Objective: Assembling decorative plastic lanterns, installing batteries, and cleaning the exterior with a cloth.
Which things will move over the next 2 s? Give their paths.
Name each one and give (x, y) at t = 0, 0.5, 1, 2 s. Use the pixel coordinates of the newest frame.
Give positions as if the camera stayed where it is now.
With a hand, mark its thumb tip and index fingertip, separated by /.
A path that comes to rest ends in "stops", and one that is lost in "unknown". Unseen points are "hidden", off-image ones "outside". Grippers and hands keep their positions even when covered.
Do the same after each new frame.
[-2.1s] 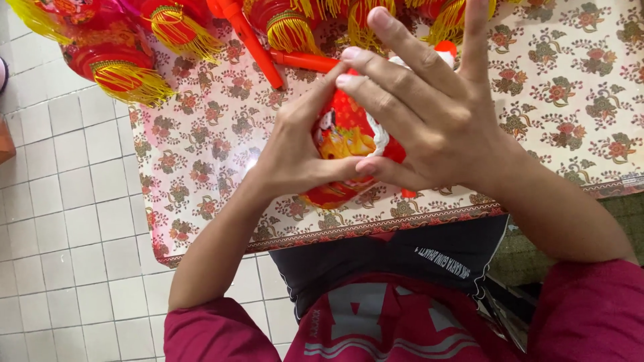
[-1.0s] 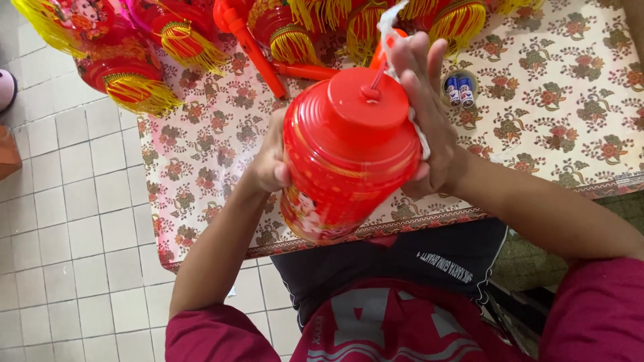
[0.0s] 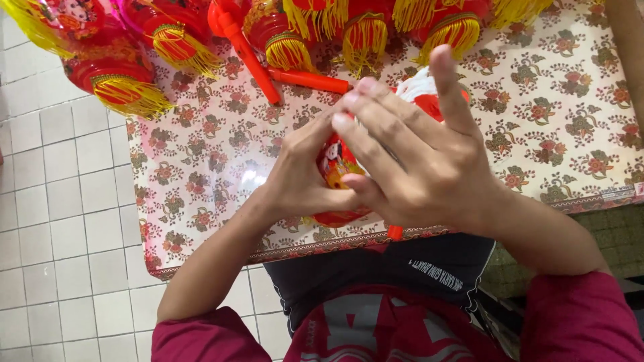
red plastic lantern: (352, 166) (334, 122) (305, 116) (267, 128)
white cloth: (418, 85) (454, 170) hidden hidden
left hand: (364, 180)/(353, 94) (310, 129)/(328, 84) (267, 118)/(296, 89) (209, 119)/(256, 95)
right hand: (341, 186)/(336, 122) (483, 181)/(476, 186) (382, 97)/(400, 114) (369, 84)/(372, 87)

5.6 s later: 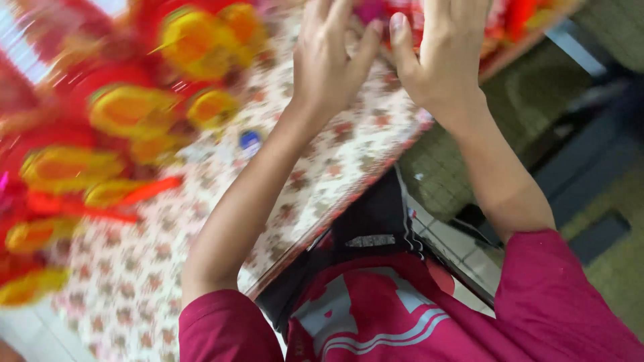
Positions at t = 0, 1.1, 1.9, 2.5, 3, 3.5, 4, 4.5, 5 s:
red plastic lantern: hidden (67, 141) outside outside (92, 288) (133, 276) (92, 291) stops
orange handle tube: hidden hidden hidden (180, 194) (198, 178) (211, 202) (207, 210) (201, 231) (200, 232)
orange handle cap with heart ornament: hidden hidden hidden (142, 202) (176, 191) (189, 213) (179, 230) (185, 242) (185, 244)
left hand: (372, 22)/(363, 2) (147, 151)/(23, 134) outside outside (13, 361)/(34, 335) (69, 327)/(61, 305) (164, 247)/(150, 222) (174, 244)/(175, 236) (178, 253)/(173, 239)
right hand: (400, 11)/outside (97, 151)/(80, 135) (96, 132)/(68, 107) (156, 222)/(160, 199) (205, 198)/(181, 178) (204, 212)/(195, 203) (198, 217)/(193, 215) (208, 224)/(220, 225) (214, 233)/(201, 220)

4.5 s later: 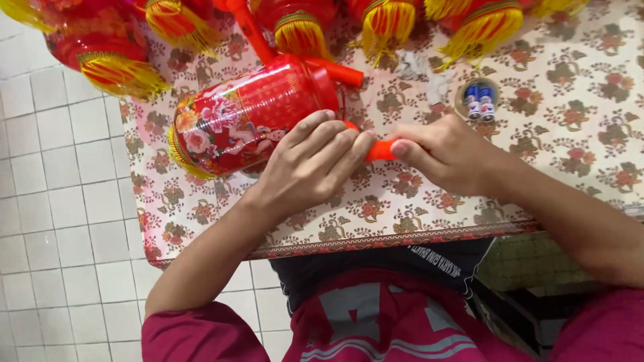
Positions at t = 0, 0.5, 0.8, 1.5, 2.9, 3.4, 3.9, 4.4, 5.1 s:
orange handle tube: (387, 150) (388, 150) (399, 149) (392, 145) (388, 135) (392, 140) (410, 124) (409, 129) (382, 158)
orange handle cap with heart ornament: (357, 146) (358, 149) (365, 148) (360, 145) (354, 137) (359, 140) (348, 132) (379, 152) (391, 186)
left hand: (364, 143)/(369, 134) (368, 157)/(356, 134) (361, 140)/(370, 131) (371, 159)/(356, 131) (367, 147)/(348, 123) (376, 150)/(357, 124) (360, 145)/(344, 120) (389, 158)/(380, 137) (386, 165)/(388, 138)
right hand: (395, 148)/(387, 156) (384, 160)/(386, 137) (401, 155)/(386, 101) (375, 159)/(385, 132) (382, 144)/(384, 118) (388, 149)/(378, 120) (390, 133)/(409, 116) (394, 146)/(413, 120) (463, 129)/(466, 84)

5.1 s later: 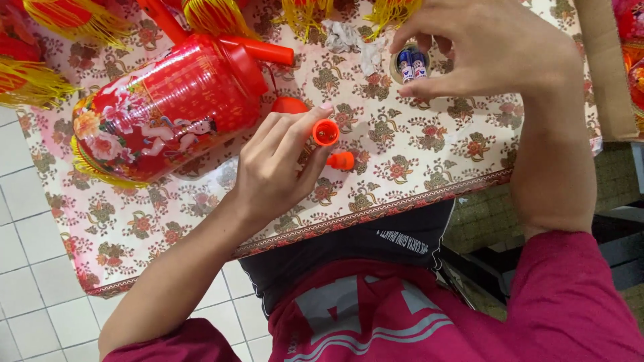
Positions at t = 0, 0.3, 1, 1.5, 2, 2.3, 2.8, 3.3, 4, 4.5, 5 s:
orange handle tube: (324, 133) (327, 131) (334, 120) (325, 146) (316, 143) (316, 152) (320, 132) (324, 137) (393, 82) (360, 99) (343, 118)
orange handle cap with heart ornament: (341, 161) (341, 161) (341, 161) (341, 161) (341, 161) (341, 161) (341, 161) (341, 161) (341, 161) (318, 131) (311, 128)
blue and white AA battery: (420, 65) (418, 68) (377, 100) (356, 139) hidden hidden hidden hidden hidden hidden hidden
blue and white AA battery: (406, 66) (406, 66) (406, 66) (406, 66) (405, 68) (405, 69) (392, 95) (346, 132) (426, 21) (348, 102) hidden
left hand: (330, 140)/(327, 110) (331, 138)/(327, 114) (331, 134)/(323, 97) (338, 155)/(309, 146) (317, 155)/(313, 134) (312, 162)/(325, 135) (325, 141)/(320, 118) (333, 144)/(325, 120) (363, 195)/(329, 97) (331, 141)/(322, 113) (325, 140)/(310, 111)
right hand: (404, 95)/(401, 50) (407, 89)/(406, 70) (386, 105)/(418, 102) (353, 157)/(375, 137) (391, 85)/(378, 99) (393, 100)/(389, 59) (404, 94)/(423, 82) (347, 144)/(339, 120) (423, 52)/(381, 57) (365, 96)/(347, 103) (332, 133)/(330, 108)

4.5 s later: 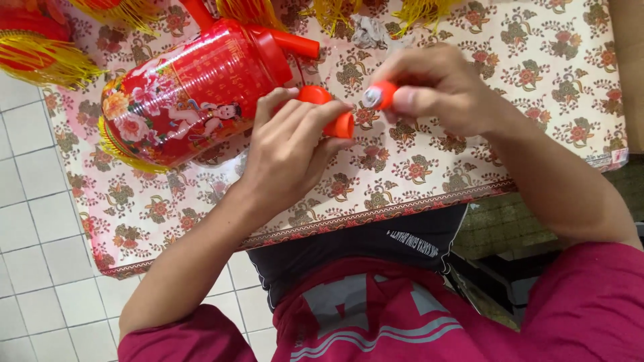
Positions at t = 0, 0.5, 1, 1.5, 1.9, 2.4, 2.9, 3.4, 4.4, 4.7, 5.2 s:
orange handle tube: (384, 96) (366, 114) (359, 124) (381, 121) (386, 121) (375, 119) (370, 115) (366, 115) (366, 111) stops
orange handle cap with heart ornament: (340, 126) (334, 122) (337, 128) (338, 125) (339, 125) (335, 124) (331, 120) (330, 119) (325, 120) stops
left hand: (353, 137)/(346, 107) (347, 134)/(334, 104) (346, 131)/(337, 114) (336, 121)/(337, 110) (339, 124)/(341, 110) (337, 123)/(336, 108) (338, 127)/(332, 105) (333, 123)/(328, 103) (337, 127)/(326, 103) (332, 125)/(322, 98) (329, 122)/(323, 102)
right hand: (391, 93)/(371, 99) (354, 129)/(353, 103) (355, 137)/(348, 109) (360, 139)/(361, 115) (363, 121)/(357, 99) (363, 124)/(357, 101) (366, 134)/(369, 105) (355, 124)/(358, 100) (385, 99)/(368, 96) (357, 114)/(361, 90) (358, 136)/(352, 97)

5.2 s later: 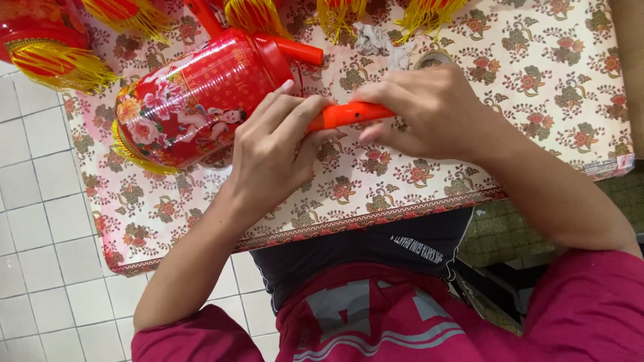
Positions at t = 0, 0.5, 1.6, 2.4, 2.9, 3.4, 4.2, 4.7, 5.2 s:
red plastic lantern: (201, 100) (201, 100) (205, 97) (265, 105) (284, 104) (278, 103) (244, 87) (195, 84) (201, 92)
orange handle tube: (362, 113) (361, 131) (366, 94) (412, 62) (406, 62) (411, 64) (403, 58) (382, 92) (383, 99)
orange handle cap with heart ornament: (324, 119) (333, 135) (331, 81) (396, 16) (390, 16) (395, 20) (387, 24) (344, 86) (339, 105)
left hand: (331, 123)/(325, 104) (330, 122)/(340, 119) (292, 117)/(232, 35) (197, 82)/(240, 52) (230, 84)/(259, 54) (224, 84)/(254, 49) (255, 118)/(185, 7) (278, 121)/(215, 27) (267, 140)/(245, 42)
right hand: (359, 138)/(354, 100) (375, 128)/(378, 159) (371, 96)/(359, 96) (412, 66)/(378, 55) (404, 67)/(384, 71) (426, 56)/(391, 81) (399, 62)/(396, 87) (363, 105)/(357, 88) (370, 102)/(369, 98)

